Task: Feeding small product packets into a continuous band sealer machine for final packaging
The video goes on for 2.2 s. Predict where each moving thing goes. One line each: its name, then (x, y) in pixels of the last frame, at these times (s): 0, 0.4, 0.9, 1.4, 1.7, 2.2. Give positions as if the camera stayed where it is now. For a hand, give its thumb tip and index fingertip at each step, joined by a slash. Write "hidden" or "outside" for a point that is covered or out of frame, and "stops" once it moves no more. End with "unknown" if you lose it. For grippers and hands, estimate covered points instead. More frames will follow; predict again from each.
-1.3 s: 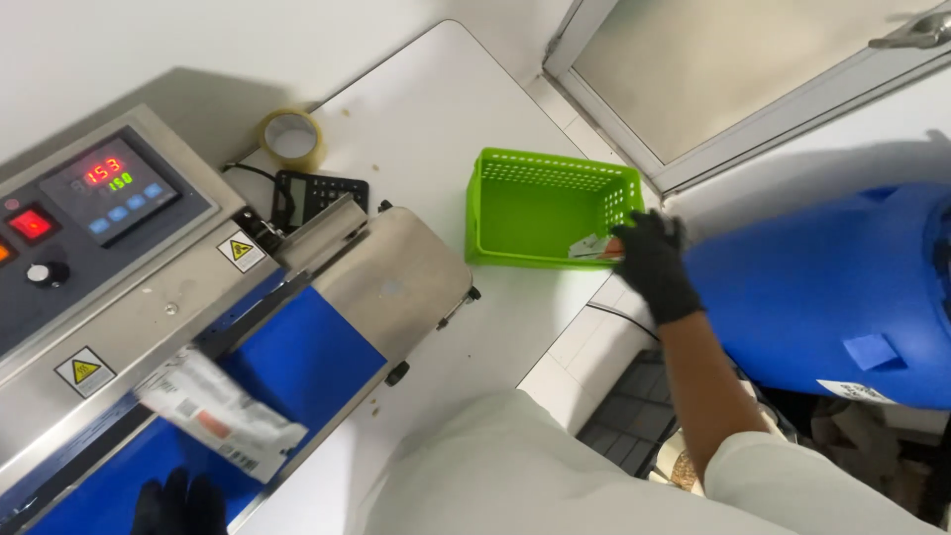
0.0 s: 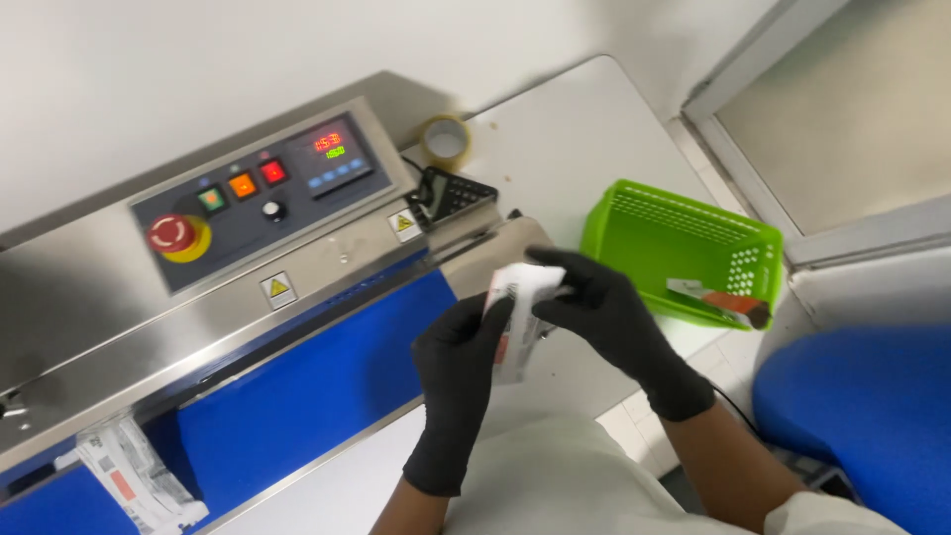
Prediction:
white and orange product packet: (517, 315) (477, 288) (431, 320) (346, 351) stops
white and orange product packet: (718, 302) (718, 302) (718, 302) (711, 288) (695, 291) (511, 294)
left hand: (515, 303)/(501, 294) (457, 262)/(455, 265) (382, 287)/(381, 290) (310, 414)/(303, 386) (464, 353)/(454, 319) (543, 311)/(513, 280)
right hand: (530, 307)/(532, 264) (481, 254)/(486, 254) (429, 265)/(433, 262) (713, 316)/(719, 285) (725, 291)/(713, 282) (512, 353)/(508, 286)

